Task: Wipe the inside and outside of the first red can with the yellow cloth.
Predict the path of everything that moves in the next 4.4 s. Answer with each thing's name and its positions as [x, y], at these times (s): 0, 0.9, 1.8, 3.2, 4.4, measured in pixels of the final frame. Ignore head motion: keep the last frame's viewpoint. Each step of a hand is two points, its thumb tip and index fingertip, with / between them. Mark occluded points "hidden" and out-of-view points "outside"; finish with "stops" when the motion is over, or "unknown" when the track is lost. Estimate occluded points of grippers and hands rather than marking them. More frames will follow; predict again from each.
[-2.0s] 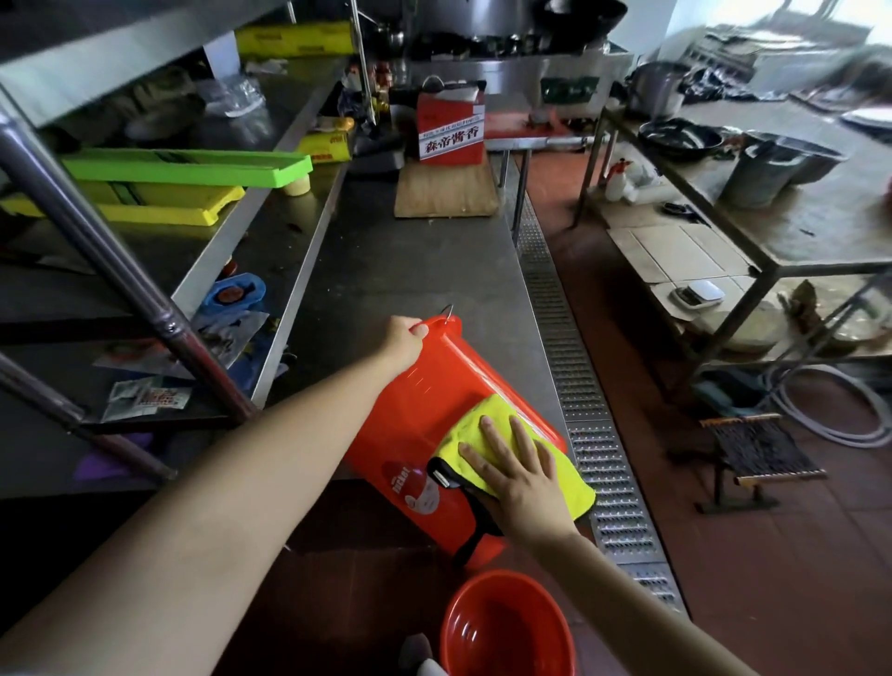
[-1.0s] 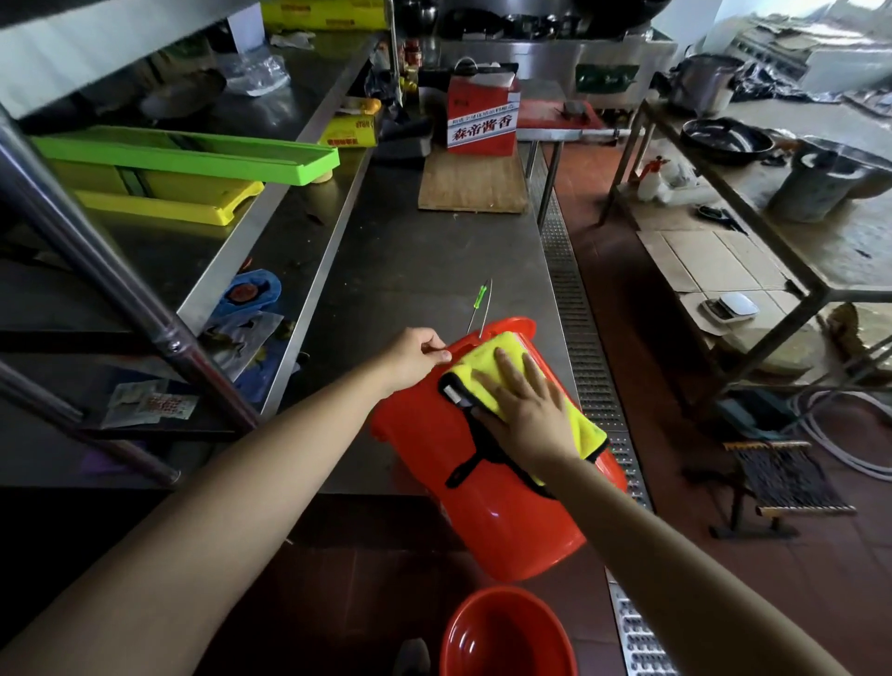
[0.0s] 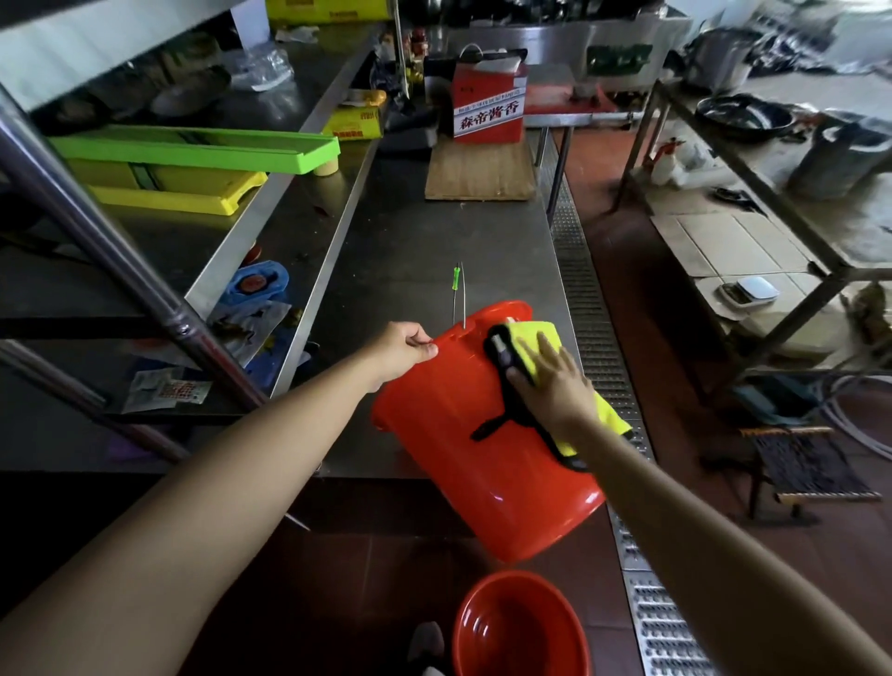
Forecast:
yellow cloth with black trim: [552, 390] [507, 464] [605, 444] [508, 387] [572, 469]
left hand: [438, 346]/[432, 352] [427, 354]/[420, 361] [435, 346]/[431, 352] [420, 353]/[422, 358] [401, 374]/[394, 378]
right hand: [508, 374]/[519, 343] [468, 497]/[447, 449] [583, 429]/[595, 396] [461, 395]/[462, 357] [537, 493]/[532, 448]

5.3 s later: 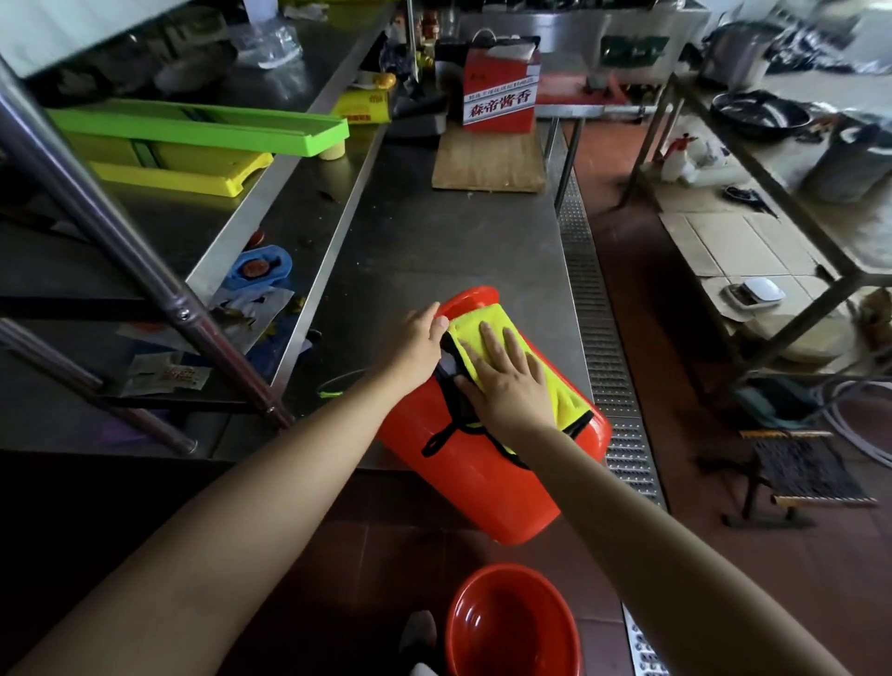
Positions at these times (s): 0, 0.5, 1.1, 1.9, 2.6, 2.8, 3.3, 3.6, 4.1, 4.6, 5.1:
yellow cloth with black trim: [510, 379] [559, 472] [546, 443] [500, 398] [472, 430] [510, 378] [486, 431] [539, 383] [498, 414] [502, 448] [573, 450]
left hand: [440, 314]/[433, 302] [419, 334]/[426, 322] [471, 308]/[471, 300] [460, 324]/[465, 314] [452, 336]/[451, 323] [456, 332]/[456, 322] [472, 327]/[461, 322] [465, 333]/[451, 333] stops
right hand: [458, 378]/[465, 338] [525, 495]/[517, 451] [501, 456]/[502, 417] [455, 418]/[448, 378] [436, 458]/[409, 418] [474, 392]/[468, 356] [449, 461]/[425, 421] [508, 375]/[515, 344] [458, 439]/[447, 395] [461, 486]/[443, 434] [528, 456]/[543, 412]

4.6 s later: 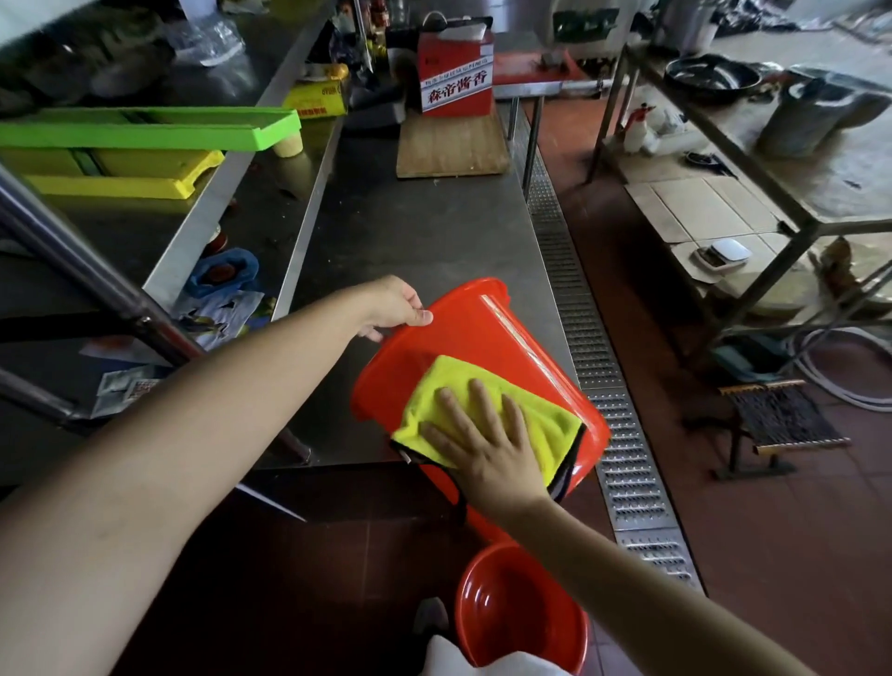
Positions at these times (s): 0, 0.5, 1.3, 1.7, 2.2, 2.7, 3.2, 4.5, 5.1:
red plastic bucket: [478, 401] [468, 405] [478, 397] [482, 401] [478, 397] [476, 407] [472, 418] [455, 423] [472, 425]
yellow cloth with black trim: [488, 425] [557, 419] [539, 462] [460, 383] [533, 435] [522, 421] [486, 367] [543, 458] [535, 455]
left hand: [434, 316]/[424, 320] [435, 314]/[425, 321] [444, 303]/[430, 313] [441, 300]/[430, 310] [441, 306]/[428, 316] [431, 317]/[421, 326] [402, 336]/[404, 340] [371, 375]/[370, 371] [448, 300]/[439, 320]
right hand: [452, 467]/[428, 418] [513, 429]/[524, 385] [497, 496]/[491, 446] [422, 402]/[411, 357] [493, 459]/[487, 412] [485, 445]/[482, 400] [444, 369]/[448, 334] [511, 488]/[506, 443] [496, 480]/[492, 433]

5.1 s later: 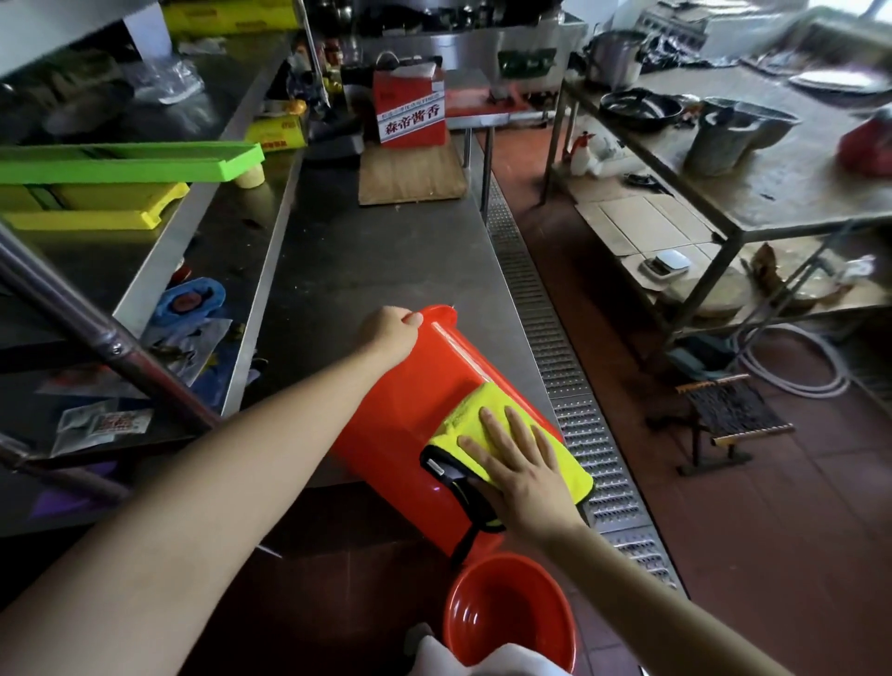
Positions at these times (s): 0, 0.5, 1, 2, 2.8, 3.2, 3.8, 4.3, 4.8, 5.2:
red plastic bucket: [446, 432] [469, 417] [459, 418] [459, 420] [468, 420] [471, 419] stops
yellow cloth with black trim: [506, 453] [472, 392] [437, 409] [487, 377] [536, 389] [511, 413] [528, 430] [517, 480] [542, 467] [453, 400]
left hand: [416, 314]/[409, 334] [395, 351]/[396, 346] [408, 336]/[402, 337] [413, 337]/[403, 339] [427, 330]/[416, 334] [426, 334]/[416, 338] [428, 336]/[418, 340] [430, 333]/[420, 337] [440, 328]/[428, 331] [432, 327]/[420, 331]
right hand: [472, 480]/[465, 436] [430, 410]/[426, 370] [406, 435]/[388, 388] [454, 383]/[456, 350] [509, 371]/[521, 354] [475, 431]/[472, 393] [497, 449]/[496, 409] [487, 524]/[468, 479] [503, 504]/[499, 457] [415, 422]/[404, 381]

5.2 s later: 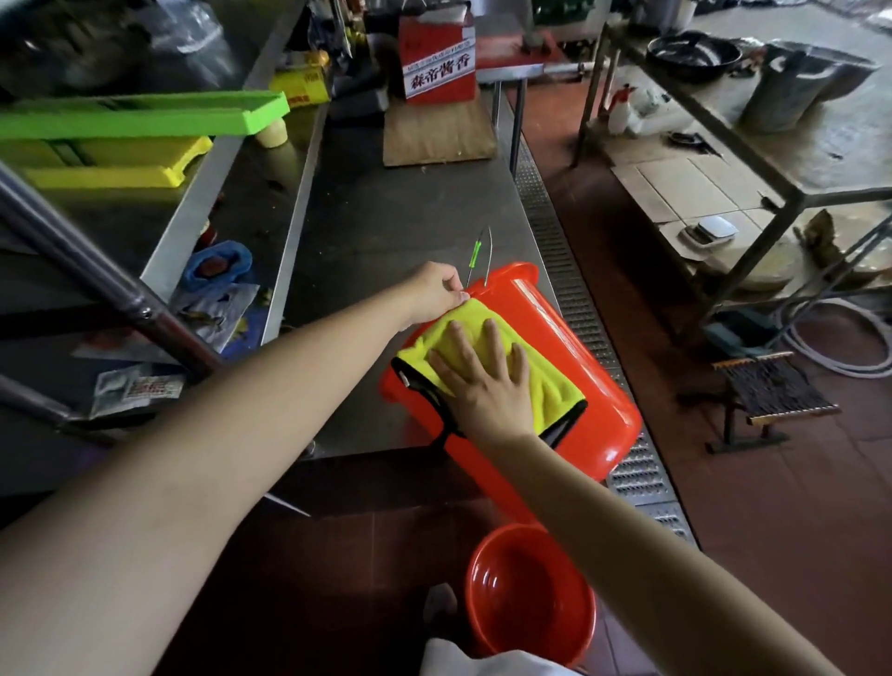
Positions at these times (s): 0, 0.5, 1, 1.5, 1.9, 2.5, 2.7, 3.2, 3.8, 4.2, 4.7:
red plastic bucket: [511, 390] [506, 383] [504, 388] [504, 396] [497, 391] [497, 395] [486, 393] [499, 392] [519, 378] [505, 353] [511, 376]
yellow cloth with black trim: [488, 374] [565, 420] [569, 415] [514, 349] [586, 440] [530, 347] [587, 402] [597, 410] [609, 410] [613, 372] [557, 319]
left hand: [467, 295]/[455, 300] [470, 300]/[457, 305] [457, 308]/[449, 315] [417, 321]/[429, 324] [425, 329]/[417, 337] [413, 334]/[405, 339] [410, 334]/[407, 340] [539, 482]/[503, 414] [560, 486]/[546, 405] [550, 377]/[514, 302] [457, 327]/[433, 308]
right hand: [448, 395]/[437, 352] [524, 440]/[520, 395] [535, 441]/[532, 395] [470, 352]/[472, 318] [557, 470]/[552, 422] [496, 352]/[490, 319] [562, 407]/[552, 367] [574, 415]/[569, 373] [619, 408]/[603, 371] [633, 380]/[613, 332] [525, 328]/[509, 298]

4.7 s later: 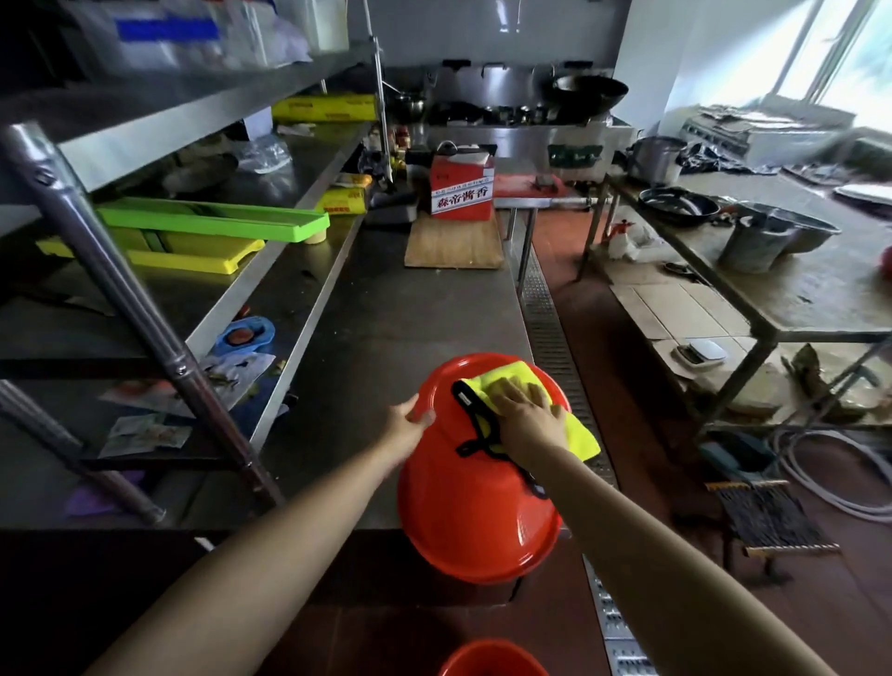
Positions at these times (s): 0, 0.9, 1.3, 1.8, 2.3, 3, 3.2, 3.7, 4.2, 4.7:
red plastic bucket: [481, 463] [475, 437] [472, 435] [472, 436] [475, 440] [477, 438] [478, 433] [478, 438] [474, 441] [460, 435]
yellow cloth with black trim: [527, 415] [539, 390] [505, 386] [536, 392] [525, 412] [496, 427] [488, 392] [569, 433] [527, 445] [462, 382]
left hand: [436, 411]/[419, 393] [450, 467]/[431, 415] [451, 465]/[431, 410] [453, 461]/[431, 412] [455, 462]/[432, 413] [457, 462]/[433, 407] [457, 458]/[435, 405] [459, 458]/[434, 408] [453, 467]/[424, 415] [420, 466]/[414, 425]
right hand: [498, 420]/[488, 392] [512, 373]/[513, 367] [484, 382]/[480, 364] [522, 386]/[517, 376] [502, 403]/[499, 392] [475, 429]/[449, 404] [466, 390]/[445, 374] [541, 436]/[528, 414] [510, 482]/[481, 448] [432, 388]/[409, 384]

